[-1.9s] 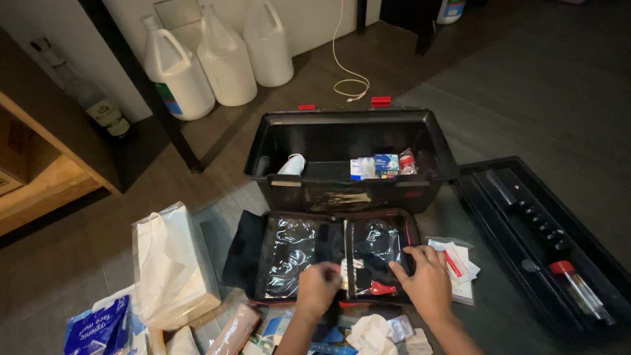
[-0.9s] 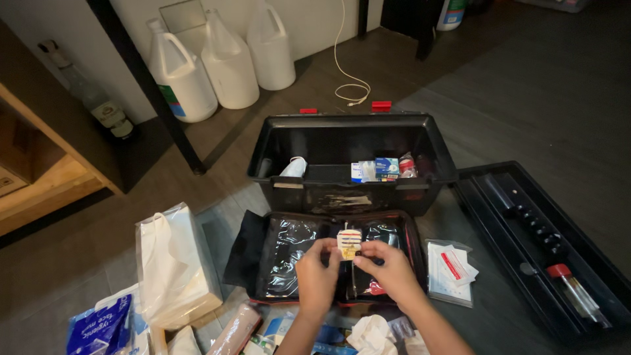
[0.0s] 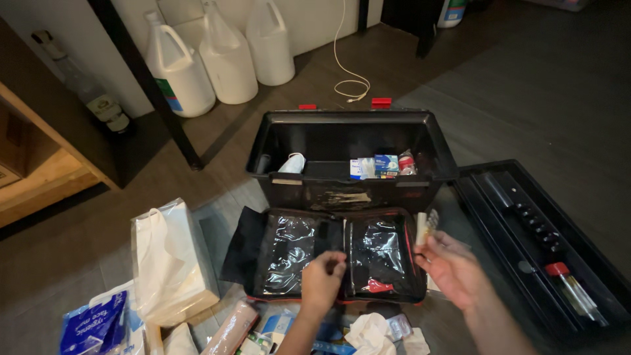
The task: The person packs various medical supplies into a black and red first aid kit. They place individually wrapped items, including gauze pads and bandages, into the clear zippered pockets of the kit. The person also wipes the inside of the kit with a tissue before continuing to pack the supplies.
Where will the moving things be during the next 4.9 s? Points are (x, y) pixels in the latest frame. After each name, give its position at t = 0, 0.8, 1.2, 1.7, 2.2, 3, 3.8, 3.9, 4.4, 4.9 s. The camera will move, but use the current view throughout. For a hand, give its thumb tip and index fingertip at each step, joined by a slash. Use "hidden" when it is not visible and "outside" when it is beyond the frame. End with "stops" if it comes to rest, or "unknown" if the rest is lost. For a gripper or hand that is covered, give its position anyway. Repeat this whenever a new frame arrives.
small striped yellow and white packet: (426, 228) (409, 216) (388, 229) (428, 239) (449, 257) (451, 264) stops
bundle of small wrapped bandages: hidden hidden hidden hidden hidden (347, 234) (347, 256) (345, 256) (327, 262) (314, 247)
left hand: (342, 264)/(342, 257) (361, 239)/(368, 235) (357, 238)/(364, 229) (342, 250)/(343, 234) (341, 262)/(341, 258) (352, 240)/(353, 260) (346, 249)/(350, 252) (344, 261)/(340, 253) (311, 258)/(306, 250) (289, 246)/(287, 236)
right hand: (434, 240)/(427, 237) (412, 229)/(407, 224) (394, 238)/(389, 238) (427, 249)/(435, 242) (440, 260)/(454, 246) (397, 272)/(407, 263) (414, 280)/(408, 253) (412, 280)/(406, 253) (411, 279)/(404, 252) (401, 256)/(400, 240)

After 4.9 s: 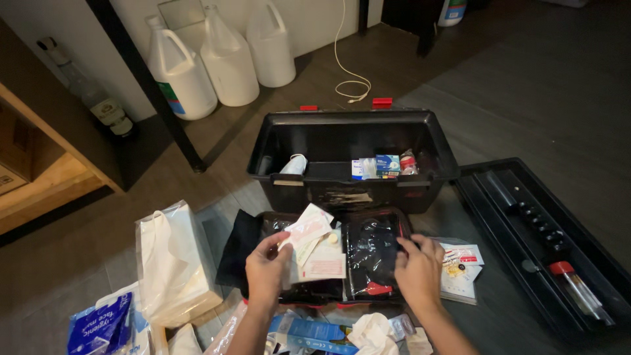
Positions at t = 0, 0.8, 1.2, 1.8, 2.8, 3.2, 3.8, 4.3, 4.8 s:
bundle of small wrapped bandages: (314, 247) (362, 241) (363, 238) (381, 232) (434, 240) (464, 251) (476, 259) stops
red and white alcohol pad sachet: (314, 219) (346, 306) (346, 306) (347, 306) (447, 233) (477, 245) (500, 264) stops
left hand: (290, 246)/(288, 236) (341, 243)/(337, 230) (342, 255)/(331, 229) (341, 302)/(347, 279) (338, 251)/(333, 238) (328, 267)/(336, 252) (334, 262)/(339, 248) (342, 252)/(349, 243) (344, 249)/(352, 253)
right hand: (402, 255)/(401, 239) (369, 232)/(370, 234) (373, 235)/(373, 235) (391, 230)/(390, 224) (444, 241)/(446, 240) (474, 255)/(509, 254) (404, 261)/(407, 245) (411, 273)/(405, 252) (408, 266)/(403, 249)

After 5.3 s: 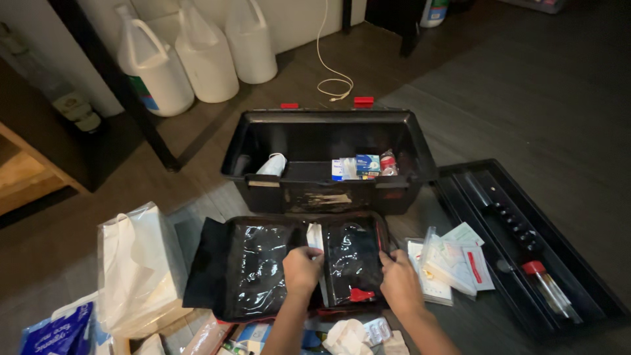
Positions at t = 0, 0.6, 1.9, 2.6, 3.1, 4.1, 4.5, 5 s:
stack of large wrapped gauze pads: (315, 247) (311, 254) (309, 258) (306, 267) (294, 256) (312, 218) (355, 234) (454, 254)
left hand: (322, 257)/(318, 254) (310, 254)/(309, 249) (323, 252)/(304, 244) (320, 256)/(296, 245) (293, 244)/(272, 227) (297, 206)/(275, 187) (346, 216)/(328, 193) (315, 249)/(311, 241)
right hand: (390, 273)/(381, 254) (389, 272)/(385, 252) (383, 265)/(380, 257) (387, 261)/(383, 254) (390, 265)/(386, 254) (361, 192)/(339, 197) (376, 212)/(363, 213) (468, 242)/(464, 245)

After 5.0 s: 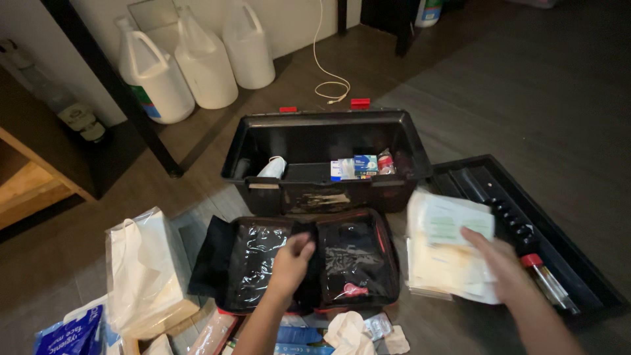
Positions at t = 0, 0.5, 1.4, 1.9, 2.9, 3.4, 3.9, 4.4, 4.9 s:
stack of large wrapped gauze pads: (451, 247) (460, 252) (466, 254) stops
small red plastic whistle: (355, 290) (355, 290) (355, 290) (355, 290) (347, 271) (330, 283) (303, 263) (344, 258) (361, 246)
left hand: (314, 245)/(310, 237) (321, 258)/(318, 247) (320, 263)/(334, 273) (317, 252)/(340, 278) (317, 253)/(344, 263) (311, 251)/(335, 267) (291, 256)/(305, 255) (332, 256)/(345, 245) (338, 277)/(352, 230)
right hand: (464, 234)/(461, 238) (468, 238)/(492, 247) (388, 262)/(384, 248) (390, 265)/(383, 247) (377, 262)/(376, 253) (379, 257)/(378, 247) (392, 256)/(392, 247) (349, 262)/(349, 243) (365, 256)/(368, 245)

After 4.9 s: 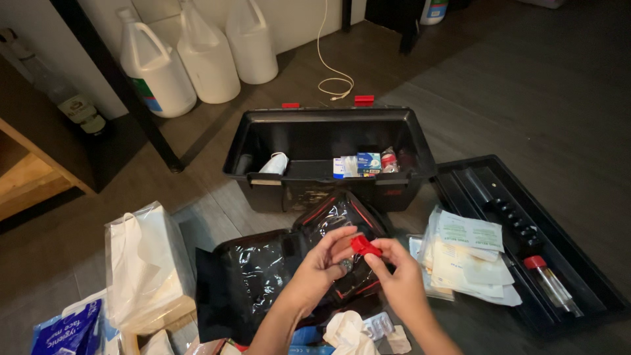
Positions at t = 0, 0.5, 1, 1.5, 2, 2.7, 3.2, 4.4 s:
black and red first aid kit pouch: (298, 264) (298, 264) (298, 264) (300, 263) (314, 255) (330, 206) (373, 161) (382, 132)
small red plastic whistle: (365, 247) (358, 248) (419, 238) (402, 254) hidden hidden (406, 230) (406, 230)
left hand: (342, 277)/(355, 230) (346, 268)/(361, 231) (320, 264)/(323, 237) (313, 258)/(301, 244) (319, 235)/(332, 230) (314, 180)/(338, 177) (328, 151)/(345, 165) (310, 163)/(266, 147)
right hand: (368, 256)/(371, 245) (356, 258)/(357, 242) (413, 239)/(420, 229) (413, 254)/(408, 252) (398, 225)/(399, 222) (394, 151)/(393, 150) (425, 122)/(418, 109) (442, 94)/(430, 91)

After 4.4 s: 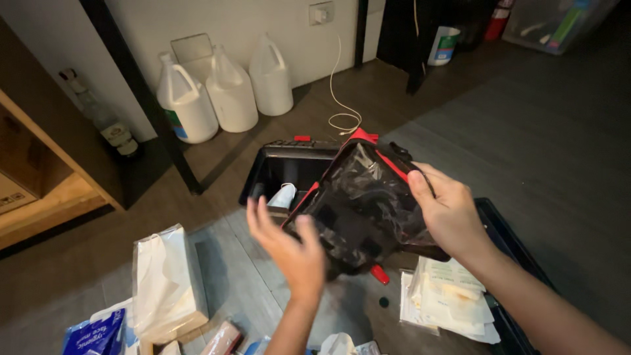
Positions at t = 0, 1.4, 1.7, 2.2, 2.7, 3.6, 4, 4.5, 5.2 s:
black and red first aid kit pouch: (360, 207) (327, 229) (336, 237) (334, 235) (342, 223) (336, 230) (335, 231) (332, 225) (325, 210)
crumpled white tissue: (337, 344) (337, 344) (337, 344) (341, 347) (327, 327) (337, 348) stops
left hand: (309, 215)/(274, 199) (267, 162)/(274, 163) (264, 200)/(271, 185) (255, 202)/(264, 186) (260, 192)/(271, 176) (259, 193)/(272, 177) (257, 194)/(270, 179) (255, 190)/(270, 175) (270, 209)/(272, 194)
right hand: (412, 173)/(407, 165) (364, 191)/(356, 196) (360, 182)/(347, 190) outside (358, 328)/(348, 323) (357, 242)/(360, 236) (353, 218)/(347, 228) (343, 203)/(345, 214) (335, 199)/(343, 205)

